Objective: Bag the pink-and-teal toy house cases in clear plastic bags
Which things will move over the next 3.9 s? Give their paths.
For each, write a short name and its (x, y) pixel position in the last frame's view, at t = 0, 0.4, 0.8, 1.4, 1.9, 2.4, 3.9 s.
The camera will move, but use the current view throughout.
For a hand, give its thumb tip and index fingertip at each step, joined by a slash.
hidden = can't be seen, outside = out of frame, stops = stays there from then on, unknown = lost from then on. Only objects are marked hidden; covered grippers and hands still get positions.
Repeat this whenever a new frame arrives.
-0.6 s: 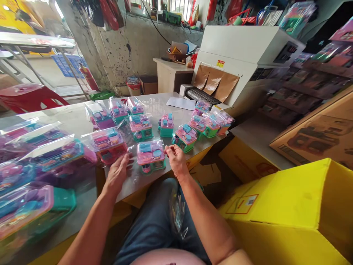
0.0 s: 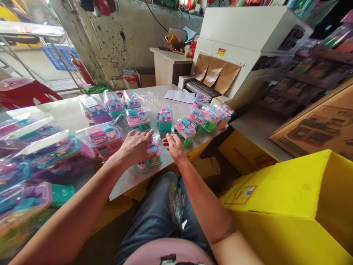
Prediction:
pink-and-teal toy house case: (149, 156) (151, 152) (153, 153) (156, 152) (145, 149) (141, 144) (157, 162)
pink-and-teal toy house case: (165, 119) (165, 119) (165, 119) (165, 119) (165, 119) (164, 117) (144, 132)
clear plastic bag: (152, 152) (153, 150) (155, 151) (156, 150) (145, 146) (142, 142) (156, 156)
left hand: (157, 154)/(155, 132) (154, 155)/(151, 134) (161, 155)/(159, 131) (145, 179)/(142, 171) (132, 166)/(135, 168) (150, 171)/(150, 173) (160, 188)/(137, 160)
right hand: (167, 134)/(166, 139) (163, 145)/(162, 151) (164, 147)/(165, 147) (168, 163)/(165, 154) (156, 157)/(155, 152) (156, 121)/(172, 109) unknown

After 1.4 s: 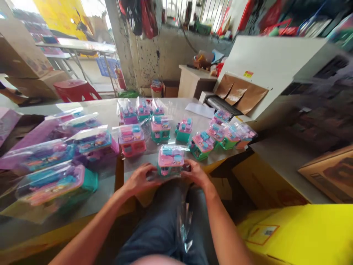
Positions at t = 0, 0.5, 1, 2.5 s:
pink-and-teal toy house case: (171, 160) (160, 155) (159, 150) (174, 170)
pink-and-teal toy house case: (184, 130) (184, 130) (182, 129) (162, 139)
clear plastic bag: (171, 158) (161, 153) (159, 148) (174, 165)
left hand: (158, 184)/(155, 176) (146, 169)/(149, 172) (162, 178)/(161, 179) (173, 197)/(156, 165)
right hand: (180, 174)/(178, 164) (169, 165)/(169, 160) (175, 131)/(191, 122) unknown

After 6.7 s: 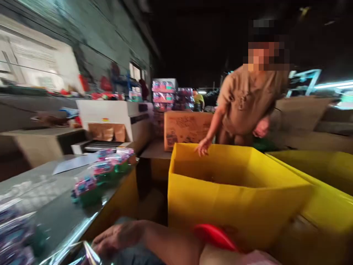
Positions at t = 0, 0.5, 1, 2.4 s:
clear plastic bag: (80, 252) (90, 253) (99, 253) outside

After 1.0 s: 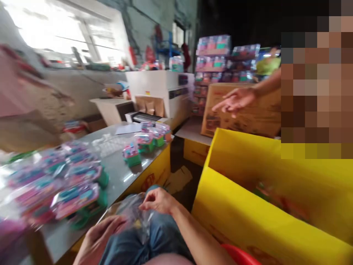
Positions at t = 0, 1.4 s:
clear plastic bag: (132, 217) (97, 236)

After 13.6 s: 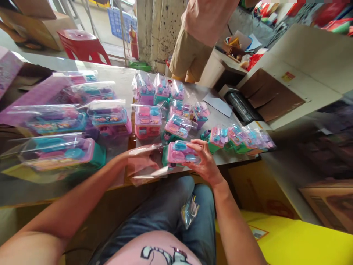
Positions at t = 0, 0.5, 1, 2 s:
pink-and-teal toy house case: (181, 155) (179, 154) (175, 153) (204, 159)
clear plastic bag: hidden hidden (153, 157) (197, 156)
right hand: (185, 164)/(188, 145) (182, 158)/(180, 145) (178, 157)/(170, 146) (217, 166)/(218, 157)

